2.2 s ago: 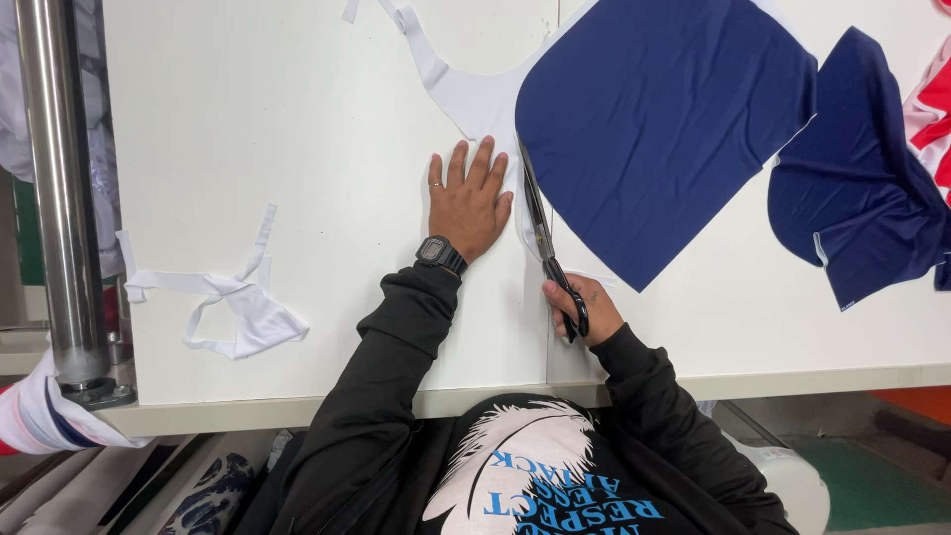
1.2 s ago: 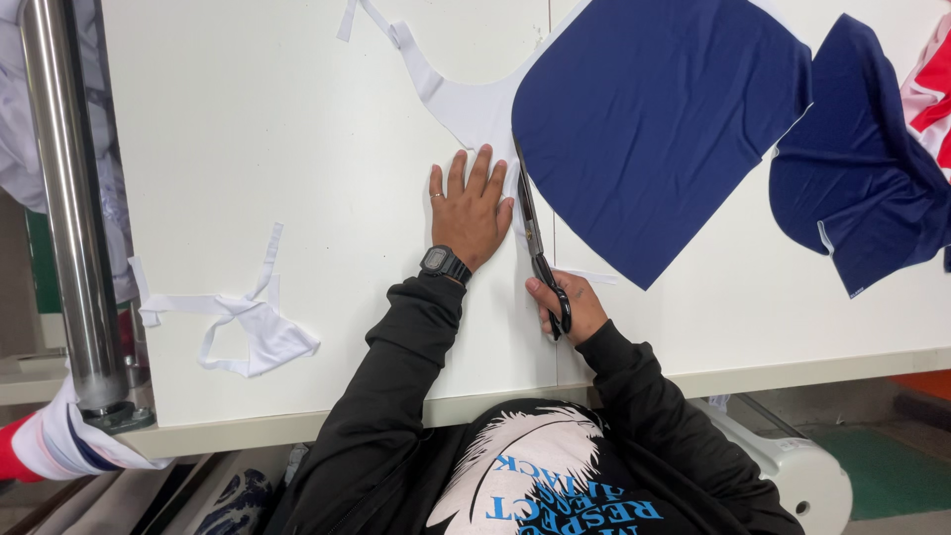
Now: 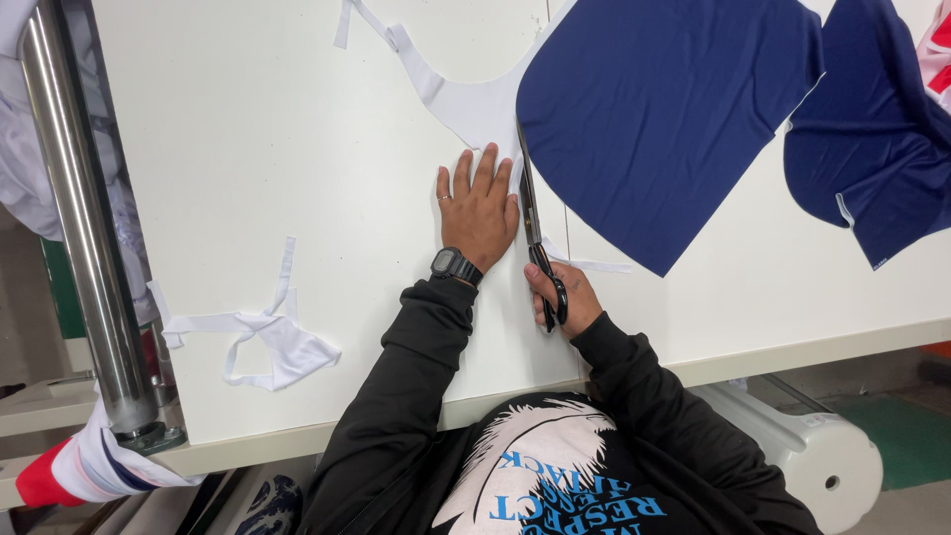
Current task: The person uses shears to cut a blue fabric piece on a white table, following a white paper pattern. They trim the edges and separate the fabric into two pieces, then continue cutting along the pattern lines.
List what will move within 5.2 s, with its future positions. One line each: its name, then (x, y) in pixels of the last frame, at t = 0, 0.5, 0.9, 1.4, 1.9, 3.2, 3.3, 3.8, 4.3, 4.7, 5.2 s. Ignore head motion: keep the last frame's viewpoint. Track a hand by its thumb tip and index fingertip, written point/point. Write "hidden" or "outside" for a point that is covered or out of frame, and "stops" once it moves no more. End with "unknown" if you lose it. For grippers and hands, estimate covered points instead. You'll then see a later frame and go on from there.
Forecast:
black-handled shears: (535, 241) (547, 258) (621, 235) (742, 248) (703, 328) (670, 356) (669, 354) (663, 355) (654, 361) (657, 368) (649, 359)
large navy fabric panel: (660, 116) (660, 116) (661, 120) (666, 156) (665, 165) stops
white fabric edge strip: (480, 116) (482, 118) (474, 153) (571, 283) (596, 335) (568, 326) (568, 325) (566, 326) (567, 328) (583, 327) (584, 320)
left hand: (510, 198)/(505, 160) (511, 200)/(506, 164) (510, 224)/(499, 187) (628, 352)/(616, 315) (598, 364)/(587, 333) (619, 367)/(608, 343) (620, 367)/(608, 342) (619, 367)/(607, 342) (617, 367)/(607, 343) (589, 353)/(581, 334) (591, 349)/(585, 328)
right hand: (528, 264)/(536, 292) (550, 292)/(554, 315) (627, 280)/(665, 256) (750, 294)/(788, 261) (732, 395)/(731, 371) (706, 403)/(712, 404) (703, 401)/(709, 402) (696, 401)/(703, 404) (682, 407)/(691, 413) (686, 411)/(695, 419) (673, 404)/(682, 413)

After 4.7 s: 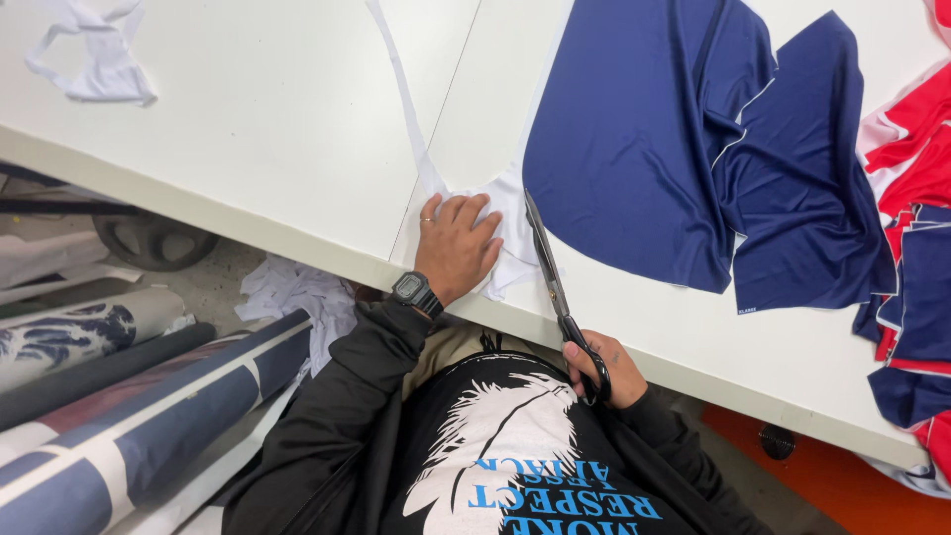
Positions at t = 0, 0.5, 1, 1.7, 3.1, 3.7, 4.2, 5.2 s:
black-handled shears: (556, 294) (553, 280) (551, 279) (538, 267) (521, 250) (515, 251) (513, 245) (512, 228)
white fabric edge strip: (502, 208) (507, 202) (508, 193) (507, 190) (501, 181) (497, 180) (492, 191) (490, 188)
left hand: (497, 241)/(497, 215) (501, 238)/(504, 210) (499, 229)/(501, 202) (493, 221)/(495, 196) (492, 219)/(495, 190) (491, 218)/(494, 187) (502, 167)/(515, 143) (502, 165)/(515, 138)
right hand: (566, 341)/(572, 362) (556, 328)/(562, 350) (554, 324)/(556, 348) (537, 308)/(540, 337) (511, 288)/(508, 318) (499, 287)/(500, 317) (504, 283)/(494, 311) (496, 264)/(489, 295)

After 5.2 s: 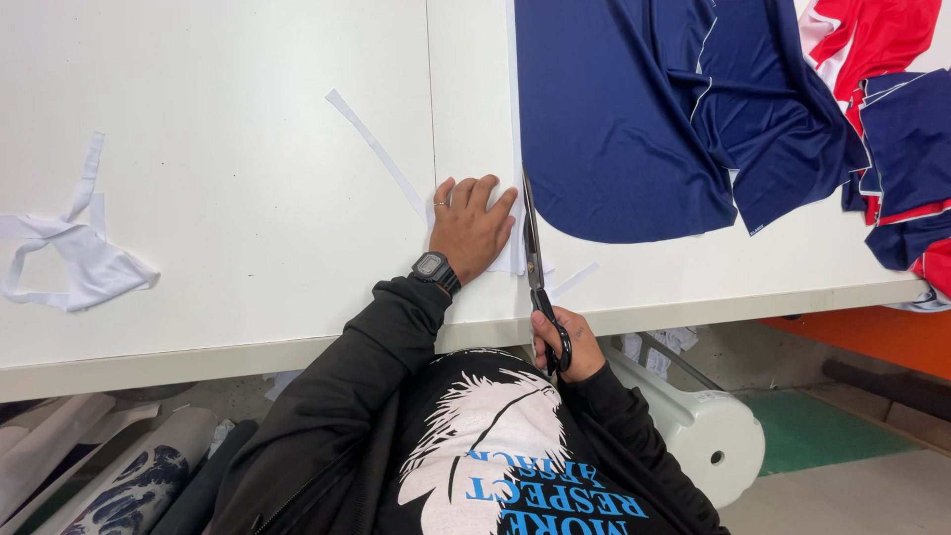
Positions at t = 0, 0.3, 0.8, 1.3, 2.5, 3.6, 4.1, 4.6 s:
black-handled shears: (536, 272) (536, 259) (533, 252) (533, 238) (534, 213) (537, 197) (533, 198) (531, 186)
left hand: (508, 220)/(513, 192) (509, 220)/(512, 192) (508, 217)/(512, 189) (510, 213)/(513, 185) (512, 210)/(514, 181) (512, 209)/(515, 181) (504, 138)/(513, 108) (503, 142)/(511, 115)
right hand: (536, 311)/(537, 336) (539, 301)/(536, 325) (533, 292)/(533, 317) (535, 277)/(531, 302) (532, 256)/(534, 282) (537, 237)/(535, 264) (540, 238)/(532, 268) (533, 227)/(530, 256)

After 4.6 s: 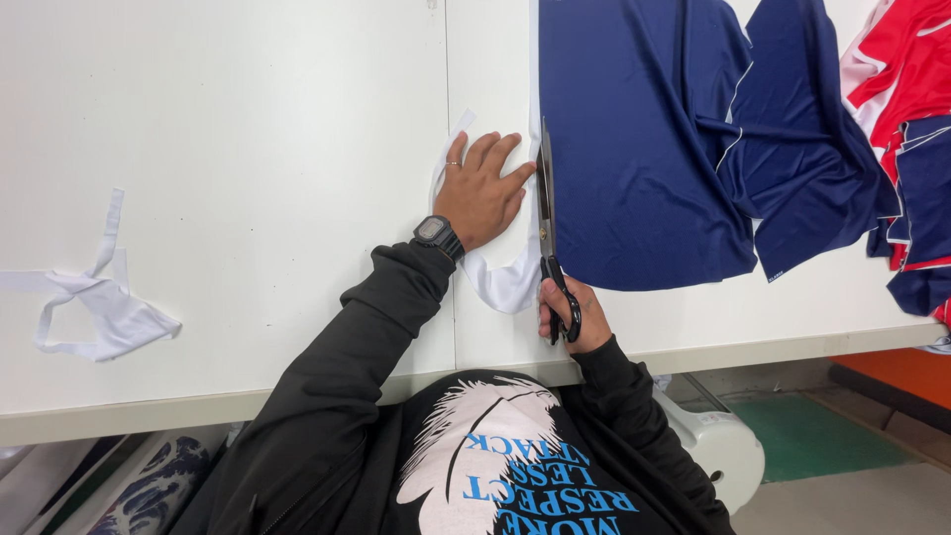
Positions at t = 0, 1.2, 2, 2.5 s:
black-handled shears: (547, 235) (548, 214) (549, 203) (551, 192)
right hand: (547, 279)/(542, 303) (549, 254)/(542, 279) (556, 243)/(545, 270) (549, 230)/(545, 255)

